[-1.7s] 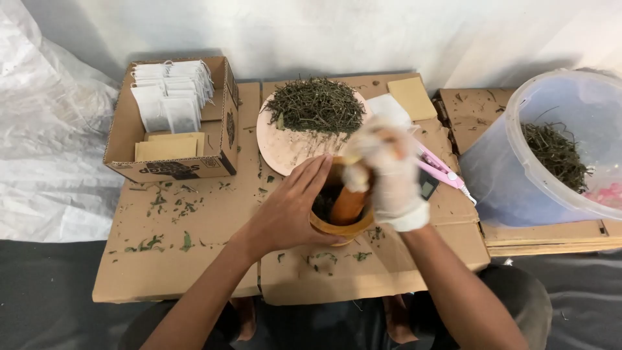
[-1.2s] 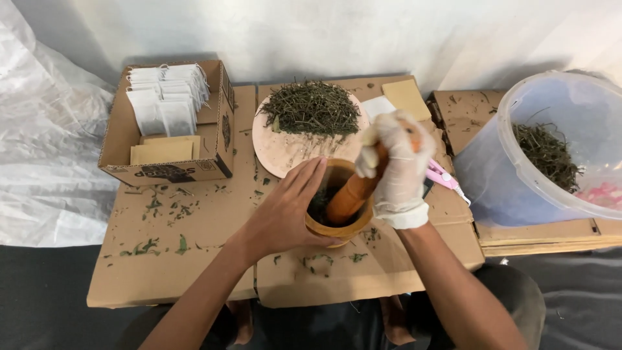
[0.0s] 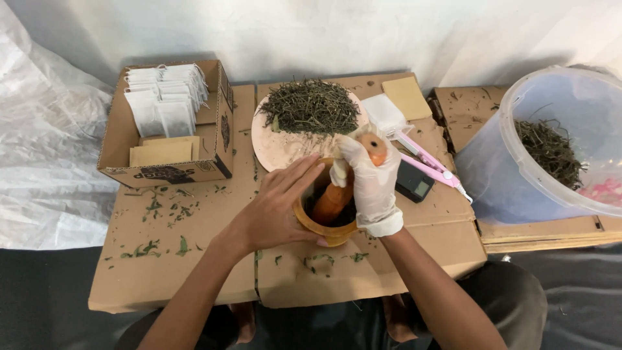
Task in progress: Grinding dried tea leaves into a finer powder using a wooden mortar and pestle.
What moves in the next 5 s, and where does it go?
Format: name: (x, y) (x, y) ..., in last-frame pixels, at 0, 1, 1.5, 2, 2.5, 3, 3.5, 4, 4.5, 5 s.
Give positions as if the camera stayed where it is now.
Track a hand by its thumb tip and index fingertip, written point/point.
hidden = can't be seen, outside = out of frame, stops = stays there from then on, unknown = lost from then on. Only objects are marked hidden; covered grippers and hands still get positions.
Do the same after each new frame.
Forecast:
wooden pestle: (349, 181) (353, 183) (350, 179) (377, 166) (359, 182) (349, 181) (376, 165) (362, 186) (352, 183) (362, 175)
wooden mortar: (328, 203) (331, 197) (336, 199) (341, 199) (337, 200) (335, 201) (337, 199) (336, 200) (333, 201) (342, 199)
left hand: (329, 249)/(324, 163) (335, 244)/(322, 157) (346, 250)/(319, 162) (355, 243)/(316, 165) (341, 248)/(322, 157) (343, 250)/(318, 161) (349, 242)/(309, 168) (338, 244)/(320, 162) (335, 242)/(321, 159) (352, 244)/(319, 172)
right hand: (337, 138)/(339, 154) (351, 135)/(352, 151) (344, 133)/(345, 151) (392, 114)/(385, 130) (360, 135)/(358, 153) (342, 138)/(339, 154) (391, 114)/(383, 133) (359, 145)/(357, 163) (350, 135)/(345, 154) (370, 121)/(366, 141)

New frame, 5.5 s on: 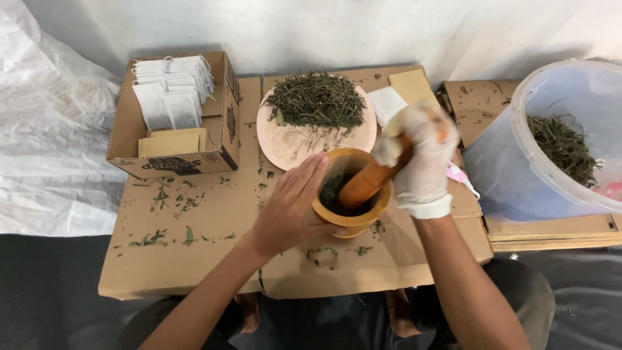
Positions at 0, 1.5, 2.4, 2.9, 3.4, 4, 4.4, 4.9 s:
wooden pestle: (388, 163) (389, 164) (366, 178) (386, 159) (396, 174) (386, 177) (371, 172) (398, 166)
left hand: (350, 237)/(330, 162) (360, 235)/(328, 161) (350, 238)/(336, 159) (363, 236)/(335, 160) (365, 234)/(333, 160) (350, 234)/(334, 155) (358, 239)/(341, 159) (363, 241)/(335, 162)
right hand: (399, 108)/(391, 131) (402, 115)/(394, 134) (359, 142)/(366, 151) (412, 108)/(410, 118) (408, 130)/(410, 141) (399, 137)/(397, 146) (372, 124)/(370, 141) (416, 114)/(412, 125)

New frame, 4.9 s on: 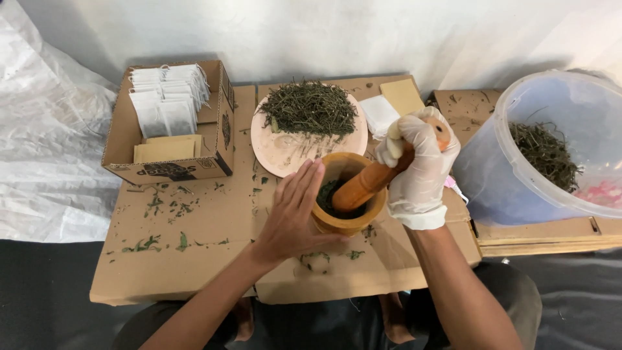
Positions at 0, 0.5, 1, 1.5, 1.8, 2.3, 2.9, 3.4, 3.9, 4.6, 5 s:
wooden pestle: (385, 170) (373, 175) (359, 181) (358, 179) (368, 180) (364, 179) (360, 185) (359, 164) (372, 173) (388, 165) (371, 164)
left hand: (354, 243)/(326, 167) (355, 235)/(324, 164) (337, 240)/(325, 160) (352, 243)/(329, 163) (356, 238)/(329, 164) (344, 237)/(327, 163) (352, 237)/(333, 166) stops
right hand: (401, 120)/(397, 131) (378, 129)/(379, 143) (352, 140)/(355, 152) (355, 132)/(358, 146) (360, 136)/(364, 149) (365, 132)/(363, 145) (352, 145)/(357, 161) (353, 120)/(354, 133) (358, 126)/(360, 141) (390, 123)/(389, 135) (384, 115)/(379, 134)

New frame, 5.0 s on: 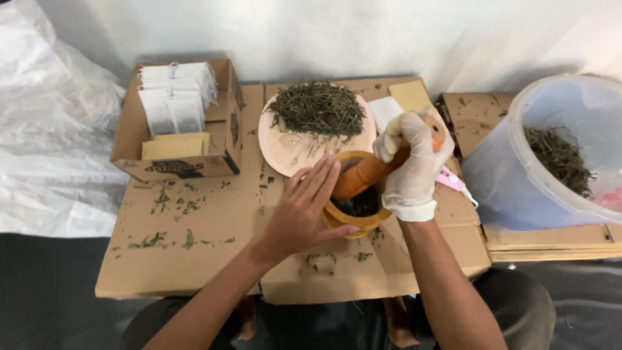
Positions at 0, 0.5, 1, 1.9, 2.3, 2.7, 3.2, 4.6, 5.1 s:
wooden pestle: (384, 163) (355, 178) (364, 183) (386, 177) (393, 165) (374, 166) (371, 166) (381, 171) (368, 183)
left hand: (361, 235)/(342, 167) (364, 238)/(341, 180) (362, 236)/(339, 178) (361, 233)/(341, 168) (362, 233)/(342, 168) (364, 225)/(339, 165) (361, 225)/(342, 170) (356, 225)/(343, 175) (351, 223)/(337, 187)
right hand: (399, 114)/(392, 133) (321, 159)/(335, 153) (322, 161)/(340, 156) (401, 118)/(403, 138) (378, 125)/(398, 129) (375, 107)/(371, 128) (347, 136)/(355, 138) (388, 116)/(377, 140) (331, 164)/(341, 166)

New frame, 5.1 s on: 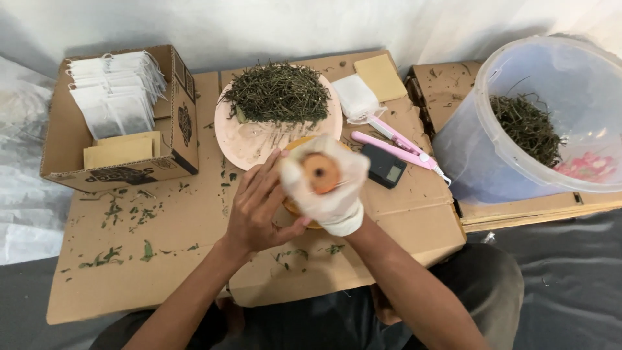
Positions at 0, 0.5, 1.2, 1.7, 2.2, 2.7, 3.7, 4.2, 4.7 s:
wooden pestle: (320, 178) (343, 162) (341, 161) (326, 163) (339, 152) (319, 172) (310, 194) (319, 186) (317, 157)
left hand: (313, 220)/(297, 181) (315, 221)/(300, 174) (315, 220)/(298, 173) (319, 224)/(297, 167) stops
right hand: (275, 161)/(288, 162) (338, 115)/(337, 142) (352, 100)/(343, 124) (311, 119)/(312, 138) (316, 97)/(320, 106) (301, 141)/(304, 160) (273, 188)/(280, 191) (291, 167)/(301, 174) (310, 99)/(314, 121)

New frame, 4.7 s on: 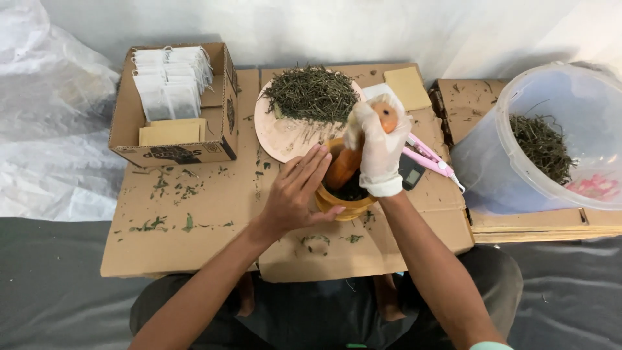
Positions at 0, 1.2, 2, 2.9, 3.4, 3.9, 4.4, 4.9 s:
wooden pestle: (358, 152) (362, 155) (356, 159) (340, 154) (350, 142) (359, 152) (351, 160) (362, 148)
left hand: (350, 211)/(333, 157) (349, 209)/(332, 155) (357, 211)/(334, 145) stops
right hand: (357, 102)/(358, 121) (363, 110)/(362, 127) (328, 153)/(336, 154) (308, 134)/(319, 139) (328, 99)/(332, 112) (335, 123)/(339, 127) (316, 150)/(327, 148) (336, 117)/(342, 122)

